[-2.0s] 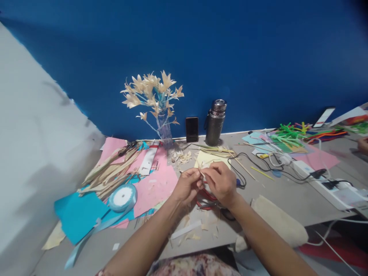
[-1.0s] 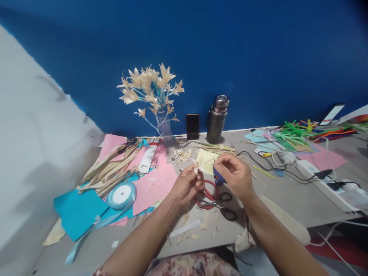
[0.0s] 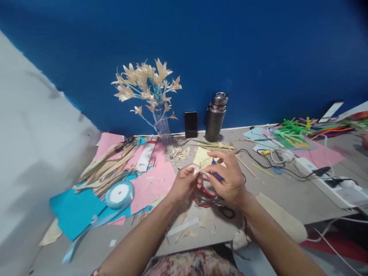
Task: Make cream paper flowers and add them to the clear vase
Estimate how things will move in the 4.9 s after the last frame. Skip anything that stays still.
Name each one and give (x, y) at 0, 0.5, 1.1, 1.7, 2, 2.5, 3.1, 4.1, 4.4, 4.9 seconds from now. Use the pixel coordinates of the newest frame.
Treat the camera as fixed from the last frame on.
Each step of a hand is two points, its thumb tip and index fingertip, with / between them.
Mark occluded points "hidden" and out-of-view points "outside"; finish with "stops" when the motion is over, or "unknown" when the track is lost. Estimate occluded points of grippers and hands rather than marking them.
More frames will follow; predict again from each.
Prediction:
left hand: (201, 171)/(198, 177) (201, 171)/(201, 179) (202, 170)/(203, 179) (199, 170)/(200, 182) (200, 172)/(203, 180) (202, 174)/(204, 182) (203, 173)/(203, 179) (200, 172)/(200, 178) (203, 172)/(201, 178) (202, 171)/(203, 177)
right hand: (209, 171)/(204, 172) (209, 171)/(204, 173) (207, 170)/(204, 172) (210, 171)/(207, 169) (207, 173)/(203, 170) (208, 173)/(203, 172) (208, 173)/(204, 172) (214, 170)/(210, 171) (215, 173)/(213, 173) (204, 175)/(204, 179)

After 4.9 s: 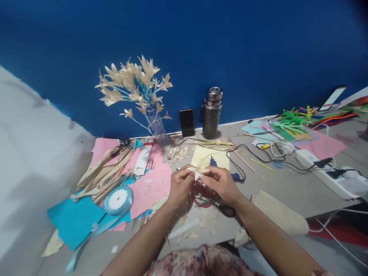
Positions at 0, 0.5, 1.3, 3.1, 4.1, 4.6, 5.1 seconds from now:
small cream paper flower: (197, 173) (198, 174) (187, 164) (166, 170) (199, 137) (201, 137) (180, 151)
left hand: (199, 173)/(200, 179) (198, 174)/(201, 177) (190, 167)/(193, 173) (168, 174)/(167, 180) (174, 183)/(178, 177) (177, 182)/(183, 183) (171, 177)/(176, 178)
right hand: (201, 178)/(201, 181) (202, 174)/(204, 178) (214, 156)/(209, 159) (181, 159)/(181, 163) (196, 143)/(197, 145) (196, 142)/(196, 143) (178, 158)/(182, 162)

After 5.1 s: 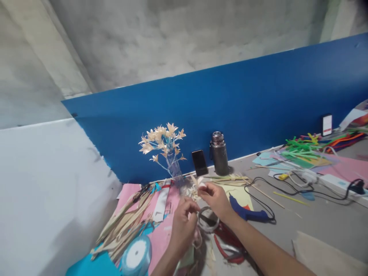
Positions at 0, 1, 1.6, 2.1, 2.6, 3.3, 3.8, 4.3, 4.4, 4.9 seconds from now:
small cream paper flower: (199, 183) (188, 205) (194, 209) (199, 215) (178, 200) (156, 196) hidden hidden hidden hidden
left hand: (193, 212)/(198, 213) (190, 210)/(188, 214) (195, 214)/(193, 216) (201, 218)/(199, 222) (184, 206)/(181, 208) (155, 204)/(154, 205) unknown
right hand: (198, 191)/(202, 195) (194, 213)/(192, 216) (199, 206)/(198, 209) (201, 205)/(200, 209) (213, 176)/(215, 178) (211, 180)/(213, 181) (211, 180)/(213, 182) (211, 181)/(213, 182) stops

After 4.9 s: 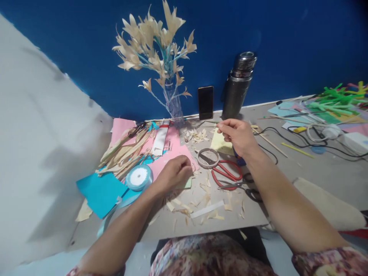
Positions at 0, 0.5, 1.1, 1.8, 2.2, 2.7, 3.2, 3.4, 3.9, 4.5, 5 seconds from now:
short cream paper scrap: hidden hidden hidden hidden hidden hidden (226, 152) (209, 142) (206, 146) hidden hidden
left hand: (189, 168)/(189, 171) (179, 158)/(179, 161) (207, 182)/(209, 186) (197, 190)/(197, 196) (240, 189)/(235, 184) (242, 183)/(239, 183) (229, 157)/(225, 161) (214, 150)/(210, 153) (206, 150)/(205, 156) (183, 140)/(180, 147) (193, 176)/(197, 176)
right hand: (217, 125)/(218, 127) (222, 118)/(222, 124) (223, 115)/(223, 125) (235, 106)/(233, 117) (237, 104)/(234, 116) (239, 103)/(237, 115) (231, 113)/(229, 119) (212, 139)/(209, 138) (204, 139)/(209, 144) (212, 130)/(213, 134) (224, 120)/(225, 123)

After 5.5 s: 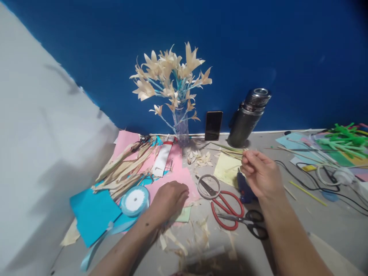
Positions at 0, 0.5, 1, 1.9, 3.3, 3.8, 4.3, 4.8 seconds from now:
long wide cream paper strip: hidden hidden hidden hidden (210, 190) (178, 199) hidden hidden
thin cream paper strip: hidden hidden hidden hidden hidden (238, 199) (258, 202) (235, 229)
left hand: (189, 193)/(188, 199) (189, 203)/(192, 210) (167, 191)/(171, 190) (185, 195)/(189, 195) (212, 192)/(209, 199) (192, 210)/(180, 210) (250, 167)/(251, 171) (223, 195)/(224, 199)
right hand: (246, 153)/(244, 155) (259, 148)/(254, 155) (282, 143)/(276, 151) (252, 154)/(251, 155) (217, 195)/(216, 201) (237, 177)/(237, 184) (248, 182)/(248, 190) (218, 202)/(215, 208)

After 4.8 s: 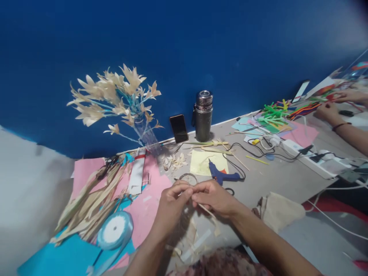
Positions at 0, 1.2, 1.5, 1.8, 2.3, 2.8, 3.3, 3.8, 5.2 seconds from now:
thin cream paper strip: (207, 212) hidden hidden hidden (197, 189) (185, 204) (186, 204) (176, 188) (179, 183)
left hand: (193, 189)/(195, 192) (168, 185)/(165, 190) (163, 183)/(158, 191) (155, 178)/(155, 182) (166, 180)/(165, 182) (165, 179)/(173, 186) (178, 186)/(177, 190) (169, 188)/(168, 188) (180, 185)/(180, 184)
right hand: (190, 196)/(191, 203) (192, 209)/(196, 213) (195, 201)/(199, 205) (206, 179)/(207, 183) (179, 193)/(175, 195) (176, 197)/(175, 183) (176, 198)/(181, 195) (176, 189)/(181, 192) (181, 187)/(184, 186)

